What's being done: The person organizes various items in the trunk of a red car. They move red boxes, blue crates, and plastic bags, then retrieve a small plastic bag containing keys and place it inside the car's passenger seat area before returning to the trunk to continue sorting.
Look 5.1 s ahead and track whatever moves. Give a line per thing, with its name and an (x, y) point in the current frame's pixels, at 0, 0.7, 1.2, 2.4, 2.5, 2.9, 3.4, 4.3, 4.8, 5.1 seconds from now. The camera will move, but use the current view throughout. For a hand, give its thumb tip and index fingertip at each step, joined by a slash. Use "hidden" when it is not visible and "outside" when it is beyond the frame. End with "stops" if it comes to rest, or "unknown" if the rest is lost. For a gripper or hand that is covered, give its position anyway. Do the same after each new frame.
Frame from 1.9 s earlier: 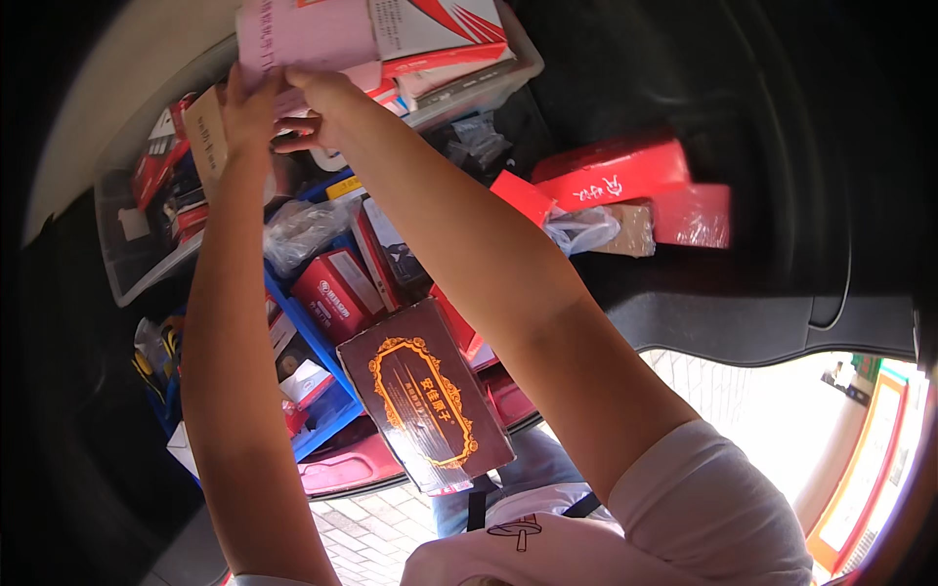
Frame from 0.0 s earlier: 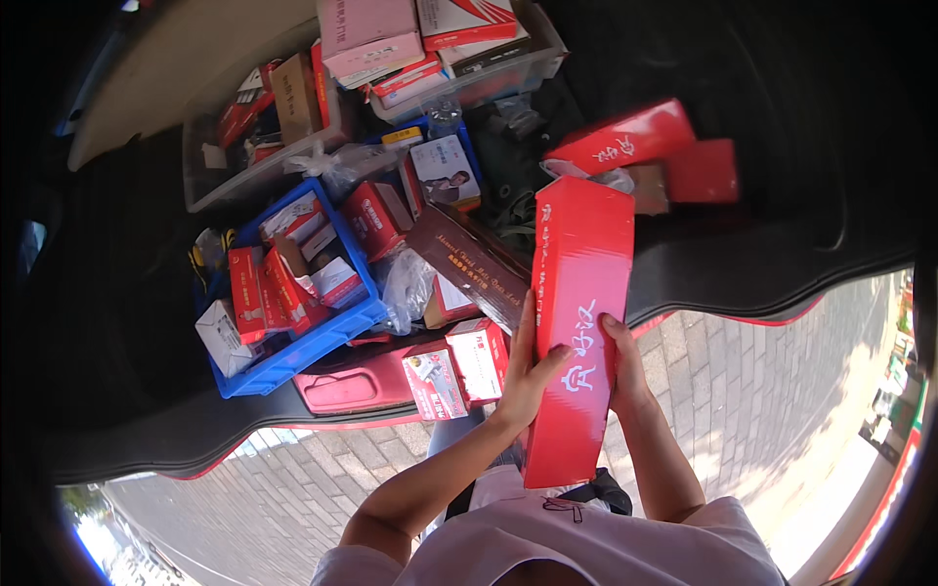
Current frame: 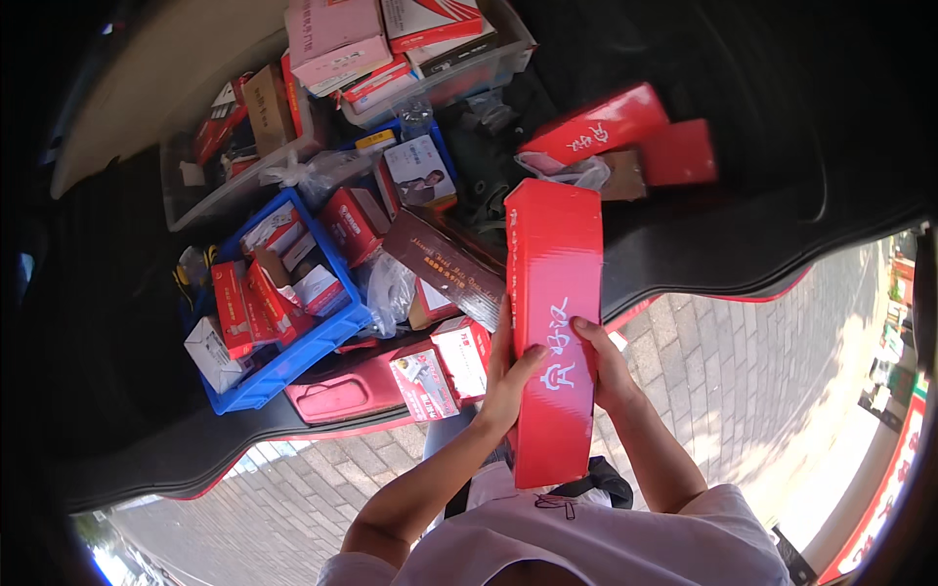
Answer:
long red door-lock box with white lettering: (555, 331) (452, 281) (452, 220) (220, 428) (208, 412) (173, 324) (176, 257) (230, 169) (224, 179) (231, 188)
long red door-lock box with white lettering: (595, 130) (602, 135) (603, 131) (279, 122) stops
long flat red box with gold lettering: (673, 154) (673, 154) (673, 154) (673, 154) (673, 154) (673, 154) (673, 154) (639, 142) (629, 183) (596, 133)
left hand: (547, 343)/(516, 295) (396, 330)/(430, 294) (397, 267)/(429, 237) (216, 469)/(220, 425) (203, 456)/(205, 419) (156, 363)/(168, 338) (143, 273)/(166, 256) (204, 147)/(223, 161) (185, 192)/(209, 197) (196, 201)/(200, 203)
right hand: (588, 317)/(571, 306) (637, 108)/(667, 93) (624, 103)/(651, 77) (280, 137)/(313, 138) (272, 153)/(316, 153) (259, 202)/(315, 173) (236, 248)/(253, 210) (669, 141)/(673, 108) (654, 186)/(663, 148) (721, 156)/(700, 65)

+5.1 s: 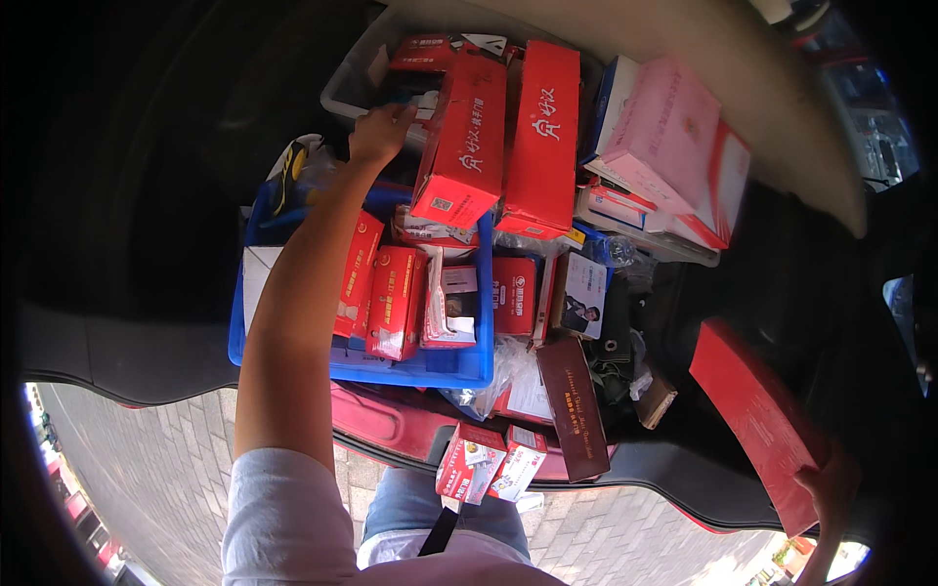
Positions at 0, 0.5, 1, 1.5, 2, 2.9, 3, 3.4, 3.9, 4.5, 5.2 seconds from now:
long red door-lock box with white lettering: (463, 139) (466, 141) (487, 136) (491, 125) (474, 133) (379, 195) (360, 203) (388, 225) (427, 263) (626, 222) (657, 246)
long red door-lock box with white lettering: (544, 136) (544, 136) (544, 136) (556, 133) (545, 165) (538, 232) (532, 226) (550, 249) (569, 330) (734, 189) (745, 222)
long flat red box with gold lettering: (762, 418) (527, 16) (479, 37) (490, 51) stops
left hand: (421, 109)/(409, 109) (442, 95)/(432, 96) (457, 104)/(447, 98) (493, 110)/(471, 113) (461, 129)/(464, 132) (331, 234)/(363, 229) (312, 244)/(349, 238) (336, 265)/(368, 250) (367, 339)/(398, 315) (602, 325)/(587, 279) (657, 310)/(637, 285)
right hand: (799, 479)/(824, 439) (608, 25)/outside (536, 47)/(521, 18) (571, 153)/(555, 165) (567, 168)/(544, 180) (574, 281)/(565, 259) (567, 267)/(553, 252) (580, 313)/(583, 276) (630, 419)/(620, 368) (766, 232)/(754, 219) (773, 254)/(767, 246)

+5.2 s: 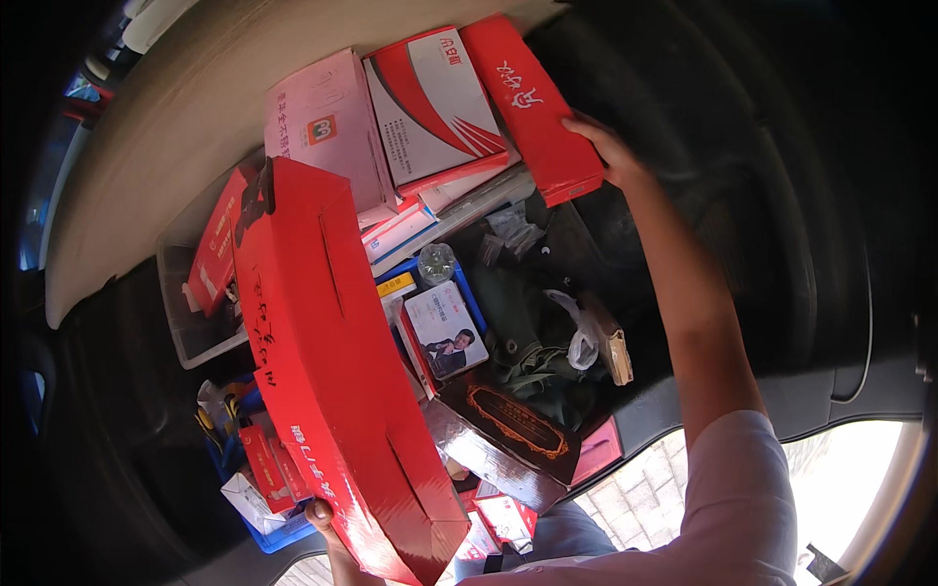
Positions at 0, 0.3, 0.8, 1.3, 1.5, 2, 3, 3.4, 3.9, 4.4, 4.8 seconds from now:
long red door-lock box with white lettering: (344, 366) (372, 340) (435, 293) (593, 88) (543, 94) (580, 118) stops
long red door-lock box with white lettering: (533, 108) (527, 105) (544, 94) (540, 199) stops
flat tan cardboard box: (608, 343) (608, 343) (608, 343) (608, 343) (608, 343) (608, 343) (608, 343) (608, 343) (608, 343) (641, 360) (362, 369)
left hand: (312, 492)/(329, 444) (342, 466)/(361, 418) (415, 433)/(426, 363) (620, 89)/(569, 99) (591, 131)/(565, 128) (223, 394)/(206, 391) (208, 358)/(208, 370) (215, 332)/(216, 349) (199, 344)/(209, 344) (290, 551)/(281, 529) (273, 540)/(269, 520)
right hand: (573, 120)/(570, 110) (554, 111)/(561, 91) (593, 129)/(594, 102) (660, 159)/(678, 140) (614, 144)/(641, 120) (238, 373)/(224, 341) (203, 269)/(220, 270) (204, 331)/(207, 325) (603, 426)/(632, 398) (675, 389)/(685, 363) (394, 439)/(396, 403)

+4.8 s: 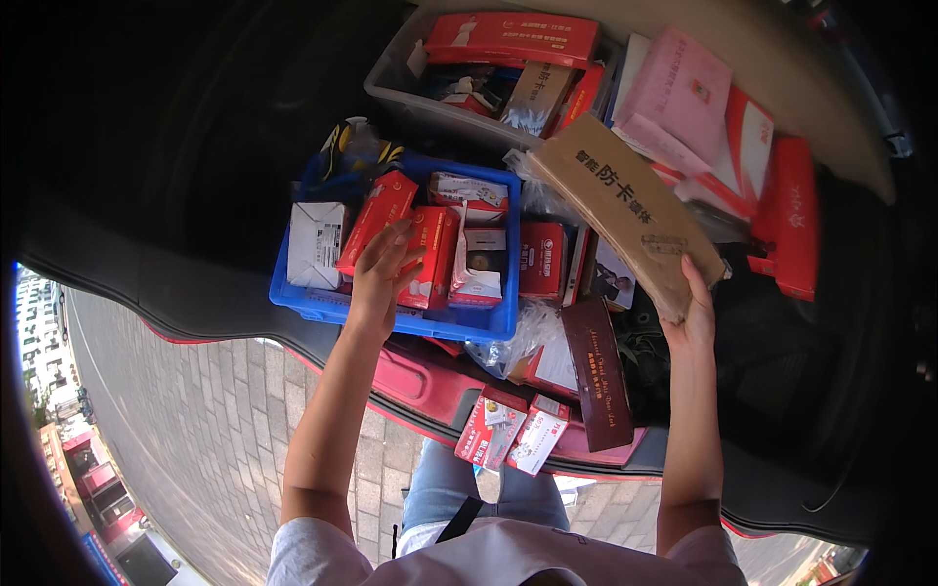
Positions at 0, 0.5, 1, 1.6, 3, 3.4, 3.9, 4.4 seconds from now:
flat tan cardboard box: (624, 208) (474, 68) (474, 68) (474, 68) (474, 68) (474, 68) hidden hidden
dark brown box with gold ornament: (596, 374) (596, 374) (596, 374) (639, 371) hidden hidden hidden hidden
square red box picturing a man in a vest: (554, 366) (554, 366) (554, 366) (554, 366) (554, 366) (554, 366) (554, 366) (580, 353)
left hand: (402, 239)/(406, 222) (323, 269)/(335, 256) (466, 289)/(476, 273) (660, 397)/(623, 363) (692, 127)/(687, 148) (556, 322)/(546, 303) (516, 382)/(511, 365) (510, 404)/(499, 382)
right hand: (689, 256)/(683, 242) (490, 81)/(502, 82) (596, 377)/(650, 339) (652, 425)/(700, 376) (795, 190)/(794, 188) (606, 271)/(644, 262) (657, 323)/(670, 322) (600, 386)/(608, 383)

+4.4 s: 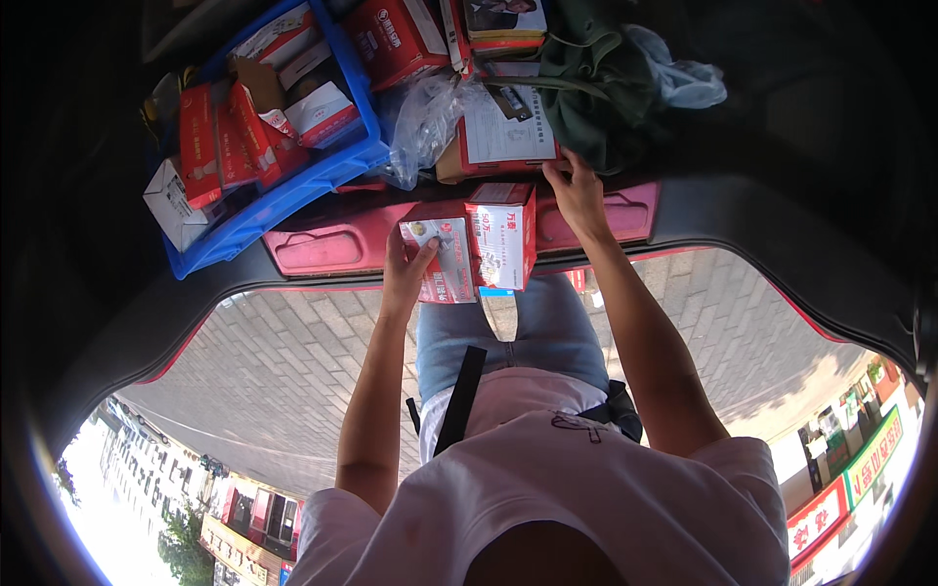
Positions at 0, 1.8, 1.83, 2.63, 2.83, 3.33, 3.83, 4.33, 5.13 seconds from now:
square red box picturing a man in a vest: (507, 129) (573, 395) (567, 422) (447, 386) (475, 296) (454, 274) (453, 281) stops
left hand: (428, 239)/(410, 218) (493, 501)/(544, 512) (486, 518)/(548, 542) (379, 425)/(384, 384) (411, 336)/(418, 310) (394, 327)/(397, 308) (395, 333)/(398, 315) (402, 342)/(398, 313) (395, 332)/(385, 300)
right hand: (543, 160)/(557, 151) (664, 446)/(628, 390) (670, 449)/(633, 407) (517, 434)/(521, 385) (533, 319)/(556, 287) (532, 350)/(529, 327) (522, 361)/(528, 335) (520, 350)/(537, 327) (510, 336)/(528, 314)

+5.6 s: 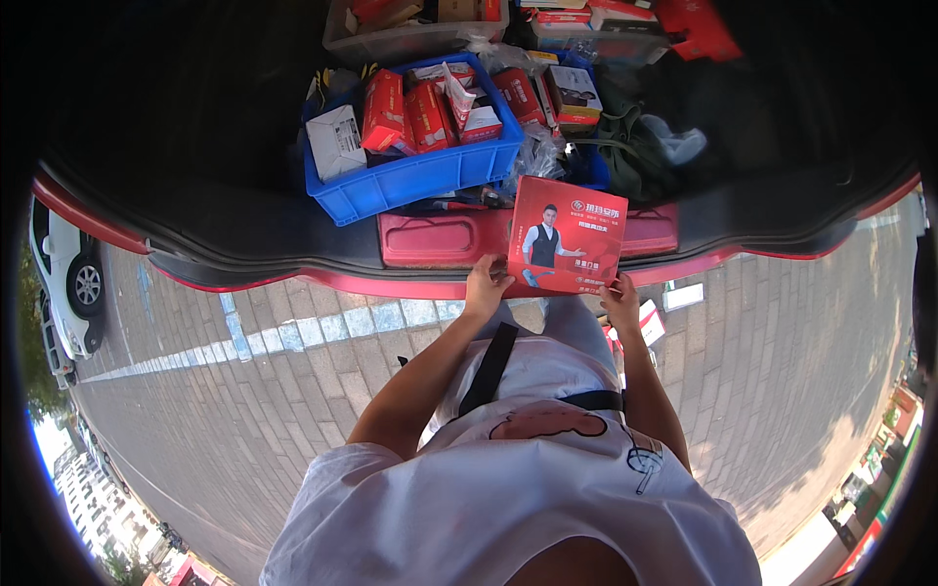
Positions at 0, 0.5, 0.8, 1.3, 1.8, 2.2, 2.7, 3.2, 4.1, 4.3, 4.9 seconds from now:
square red box picturing a man in a vest: (566, 236) (571, 222) (572, 214) (589, 188) outside outside outside outside outside outside hidden
thin red box with white edge: hidden hidden hidden (545, 101) (545, 101) (545, 101) (542, 81) (600, 79) outside hidden hidden
left hand: (511, 279)/(499, 246) (516, 261)/(515, 205) (523, 241)/(498, 218) (539, 176)/(501, 172) (503, 18)/(482, 28) (463, 64)/(452, 47) (518, 64)/(515, 52) (526, 70)/(520, 60) (523, 74)/(521, 62) (524, 80)/(522, 68) (506, 86)/(510, 68)
right hand: (600, 286)/(612, 272) (596, 277)/(606, 229) (617, 225)/(640, 194) (642, 216)/(640, 201) outside (556, 75)/(564, 81) (544, 90)/(555, 106) (614, 92)/(606, 94) (655, 11)/(655, 11) (649, 26)/(649, 24) (588, 85)/(595, 88)

